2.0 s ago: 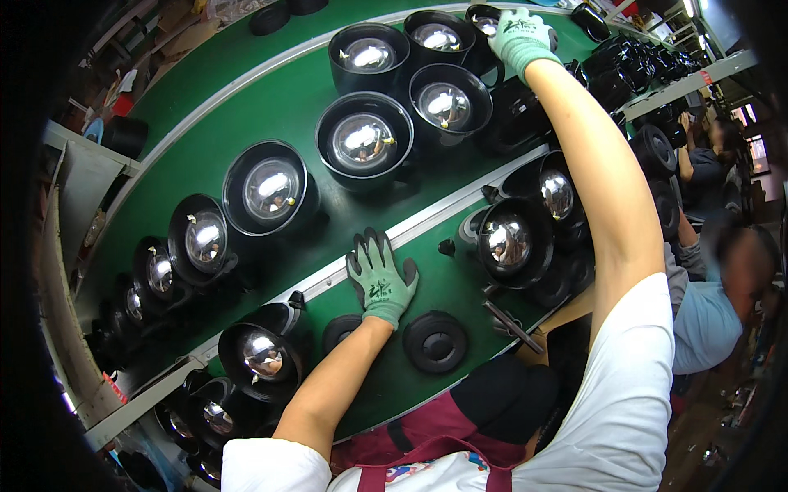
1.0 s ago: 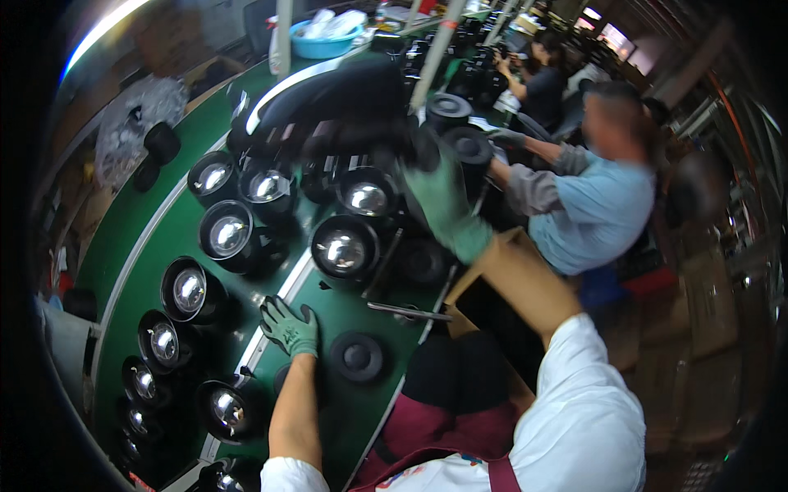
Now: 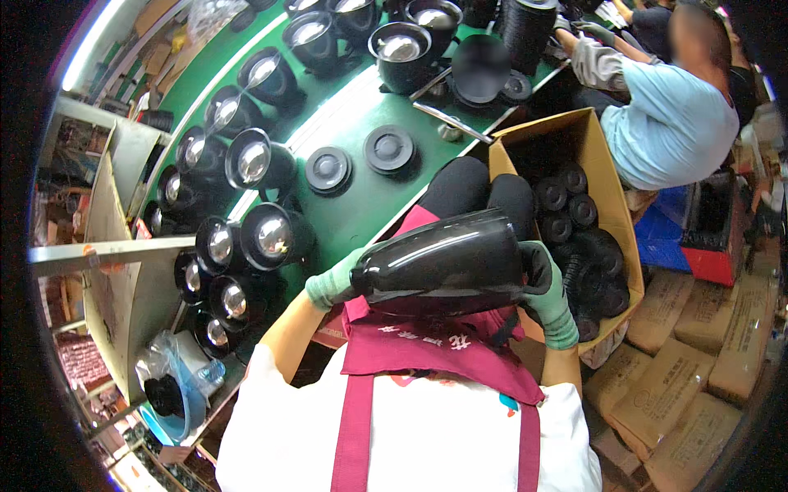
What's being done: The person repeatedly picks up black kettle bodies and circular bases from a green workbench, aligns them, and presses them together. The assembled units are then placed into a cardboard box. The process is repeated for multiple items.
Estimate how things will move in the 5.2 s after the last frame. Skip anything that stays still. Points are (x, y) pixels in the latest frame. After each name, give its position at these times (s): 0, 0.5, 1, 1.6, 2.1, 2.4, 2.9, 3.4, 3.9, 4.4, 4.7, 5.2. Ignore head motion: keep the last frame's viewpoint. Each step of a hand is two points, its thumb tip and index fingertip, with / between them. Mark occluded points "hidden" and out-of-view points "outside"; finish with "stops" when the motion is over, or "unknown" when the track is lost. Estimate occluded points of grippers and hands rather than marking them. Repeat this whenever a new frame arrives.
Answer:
black kettle body: (441, 264) (397, 258) (366, 259) (398, 252) (405, 248) (406, 253) (420, 253) (423, 235) (431, 239) (437, 241) (422, 246) (437, 244)
round black base: (389, 149) (389, 149) (387, 143) (467, 233) (484, 234) (481, 248) (510, 239) (501, 237) (511, 229) (520, 233) (501, 244) (525, 241)
left hand: (380, 278)/(394, 250) (362, 261)/(369, 235) (359, 274)/(364, 249) (366, 262)/(377, 239) (355, 252)/(360, 229) (379, 272)/(392, 241) (397, 248)/(407, 221) (408, 232)/(419, 212) (397, 237)/(407, 210) (388, 236)/(393, 211) (401, 255)/(415, 234) (399, 239)/(407, 215)
right hand: (501, 286)/(510, 249) (468, 266)/(455, 221) (378, 161)/(377, 120) (469, 260)/(467, 199) (482, 245)/(484, 192) (468, 277)/(483, 201) (502, 261)/(509, 200) (483, 275)/(496, 194) (500, 260)/(513, 180) (515, 243)/(517, 185) (497, 267)/(505, 196) (534, 229)/(513, 200)

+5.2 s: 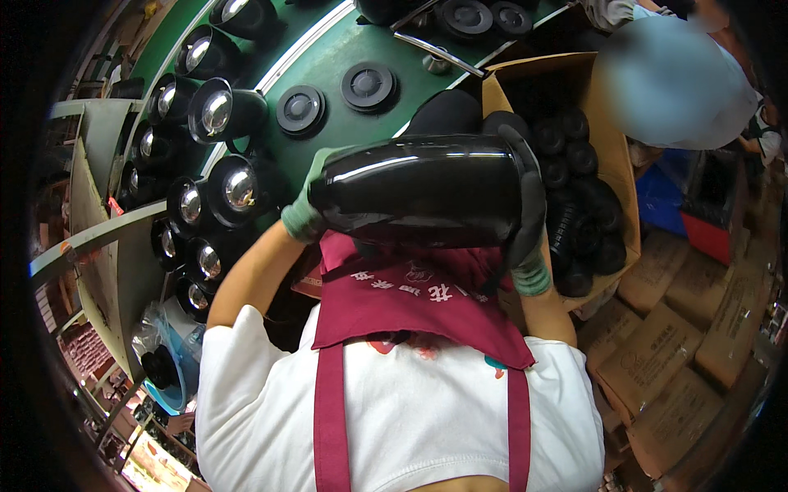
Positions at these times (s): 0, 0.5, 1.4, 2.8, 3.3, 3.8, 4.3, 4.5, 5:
black kettle body: (416, 191) (413, 194) (408, 194) (433, 192) (501, 194) (486, 211) (455, 211) (462, 213) (472, 204)
round black base: (520, 191) (495, 179) (503, 185) (511, 192) (492, 188) (475, 185) (460, 181) (468, 186) (470, 185)
metal T-handle wrench: (438, 55) (438, 55) (438, 55) (438, 55) (438, 55) (438, 55) (438, 55) (434, 58) (491, 118)
left hand: (373, 185)/(383, 157) (399, 213)/(414, 194) (376, 200)/(395, 182) (354, 164)/(366, 145) (433, 240)/(426, 146) (454, 274)/(465, 235) (428, 227)/(434, 164) (453, 232)/(462, 174) (441, 128)/(451, 78)
right hand: (531, 178)/(507, 142) (496, 196)/(499, 131) (481, 213)/(479, 137) (498, 175)/(503, 135) (525, 199)/(535, 167) (504, 211)/(516, 176) (470, 178)/(470, 134) (482, 81)/(489, 66) (523, 147)/(521, 122)

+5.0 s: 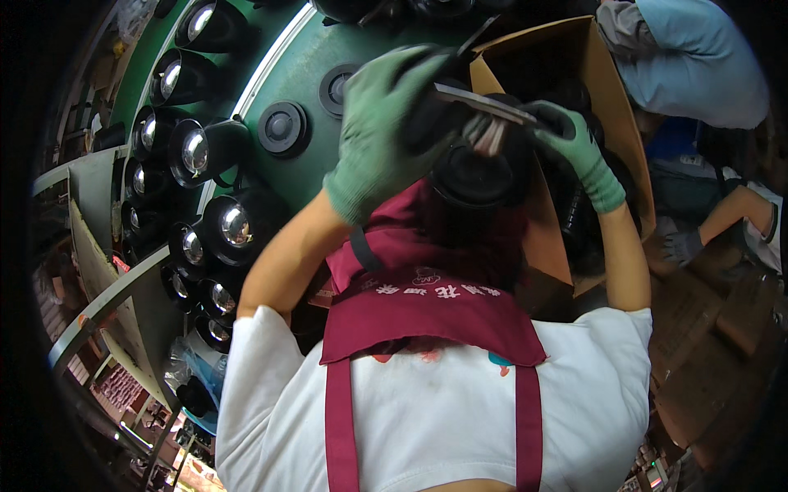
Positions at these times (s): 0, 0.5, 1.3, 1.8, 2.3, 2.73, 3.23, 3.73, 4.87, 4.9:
black kettle body: (472, 203) (472, 203) (472, 203) (472, 203) (472, 203) (472, 203) (472, 203) (474, 192) outside outside
round black base: (473, 172) (473, 172) (501, 154) (449, 143) (425, 143) (437, 166) (452, 169) (485, 168) hidden hidden
metal T-handle wrench: (486, 107) (471, 151) (501, 142) (445, 115) (420, 123) (430, 132) (456, 139) (408, 34) (401, 48) (401, 48)
left hand: (434, 127)/(436, 72) (475, 151)/(466, 135) (495, 64)/(504, 30) (475, 108)/(449, 106) (436, 139)/(413, 120) (411, 138)/(433, 117) (436, 132)/(466, 114) (454, 223)/(477, 172) (342, 63)/(304, 37) (342, 64)/(304, 38)
right hand: (524, 130)/(519, 103) (492, 159)/(488, 135) (529, 123)/(512, 114) (425, 82)/(413, 68) (392, 82)/(388, 83) (454, 119)/(469, 121) (483, 146)/(504, 142) (442, 51)/(450, 39) outside outside

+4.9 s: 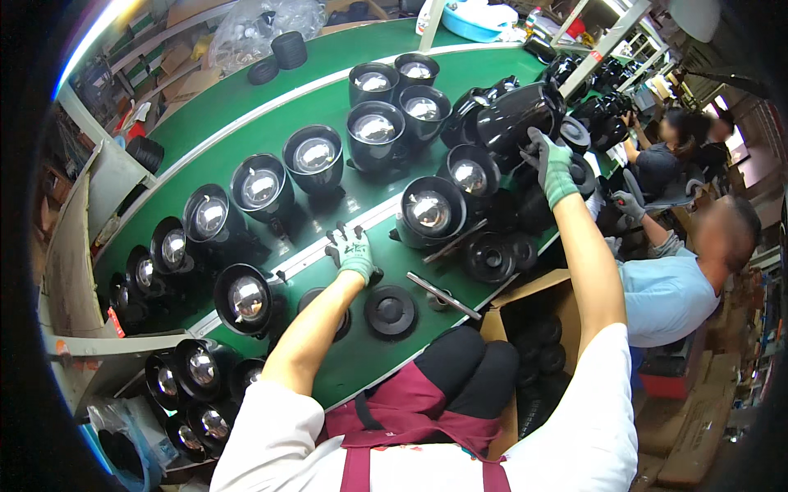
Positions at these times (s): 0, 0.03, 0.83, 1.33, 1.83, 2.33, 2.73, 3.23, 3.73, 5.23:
black kettle body: (517, 121) (513, 116) (467, 122) (466, 110) (474, 104) (474, 104) (474, 104) hidden hidden hidden
black kettle body: (416, 73) (416, 73) (416, 73) (416, 73) (421, 70) (427, 46) (513, 171) (465, 416) (416, 435) (393, 432)
round black base: (389, 310) (389, 310) (389, 310) (389, 310) (389, 310) (389, 310) (389, 310) (389, 310) (389, 310) (467, 443)
left hand: (378, 270)/(356, 227) (377, 271)/(356, 228) (377, 280)/(355, 233) (379, 280)/(359, 233) (381, 279)/(360, 234) (380, 277)/(360, 233) (371, 255)/(352, 221) (423, 436)/(439, 400) (370, 442)/(380, 416) (360, 430)/(372, 412)
right hand: (534, 130)/(539, 134) (526, 128)/(535, 130) (473, 124)/(482, 122) (460, 85)/(484, 70) (417, 83)/(429, 74) (445, 49)/(454, 41) (596, 171)/(594, 152) (528, 378)/(525, 372) (479, 427)/(472, 397) (457, 461)/(470, 402)

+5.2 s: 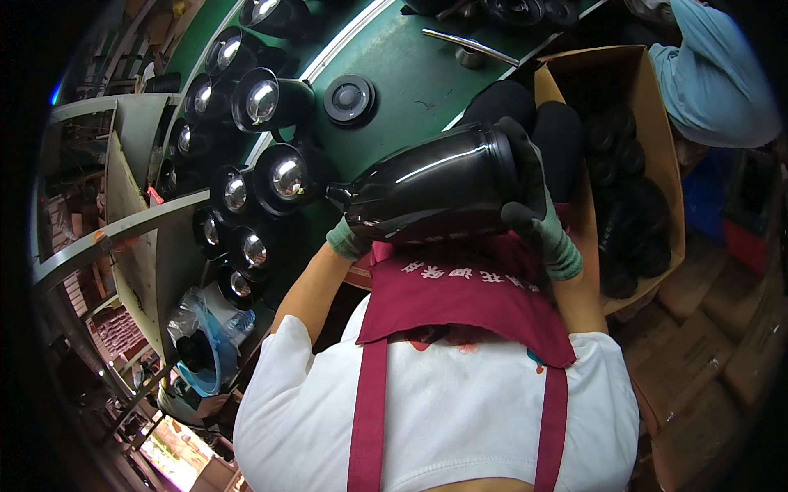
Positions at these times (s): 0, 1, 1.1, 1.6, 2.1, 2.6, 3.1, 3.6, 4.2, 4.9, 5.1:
black kettle body: (425, 188) (469, 186) (467, 189) (463, 194) (458, 181) (463, 188) (479, 193) (482, 190) (389, 198) (370, 119) (397, 126)
round black base: (507, 170) (569, 190) (573, 191) (561, 199) (559, 182) (564, 186) (578, 202) (573, 188) (478, 75) hidden hidden
round black base: (515, 7) (515, 7) (515, 7) (515, 7) (515, 7) (515, 7) (515, 7) (515, 7) (515, 7) outside (574, 128)
left hand: (392, 202)/(407, 180) (420, 180)/(428, 149) (417, 178)/(422, 142) (412, 189)/(434, 170) (410, 200)/(427, 174) (415, 170)/(428, 147) (432, 173)/(438, 140) (440, 204)/(444, 161) (403, 226)/(406, 193) (363, 142)/(389, 114) (382, 149)/(402, 130)
right hand: (503, 212)/(510, 127) (563, 191)/(562, 142) (561, 183)/(554, 143) (564, 229)/(572, 148) (545, 217)/(558, 137) (582, 190)/(571, 137) (583, 191)/(580, 145) (583, 187)/(572, 145) (464, 108)/(464, 38) (537, 13)/outside (602, 140)/(597, 115)

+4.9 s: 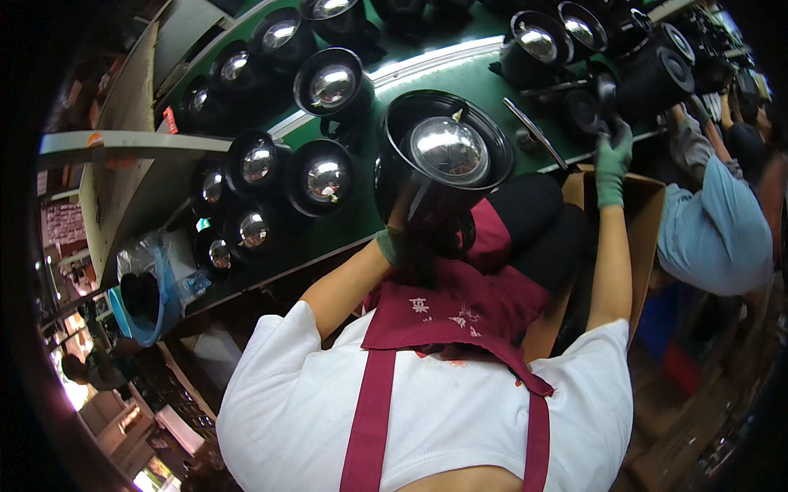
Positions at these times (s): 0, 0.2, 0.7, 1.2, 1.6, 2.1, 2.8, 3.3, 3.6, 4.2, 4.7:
black kettle body: (437, 166) (456, 184) (492, 196) (508, 224) (477, 239) (496, 251) (491, 253) (507, 261) (532, 280) (526, 270) (495, 252)
round black base: (603, 105) (586, 242) (552, 290) (551, 288) (595, 291) (592, 296) (577, 302) (598, 302) (623, 309) (621, 316) (613, 315)
left hand: (424, 186)/(453, 169) (436, 199)/(457, 188) (495, 246)/(518, 247) (482, 217)/(507, 213) (428, 253)/(449, 221) (424, 249)/(445, 224) (445, 241)/(461, 224) (447, 237)/(461, 215) (478, 254)/(488, 221) (473, 258)/(491, 225) (459, 258)/(479, 235)
right hand: (602, 132)/(611, 122) (603, 259)/(607, 237) (529, 284)/(568, 271) (532, 285)/(568, 271) (592, 324)/(605, 278) (556, 320)/(603, 268) (548, 333)/(602, 266) (597, 307)/(613, 252) (619, 328)/(632, 267) (614, 330)/(633, 271) (599, 347)/(638, 287)

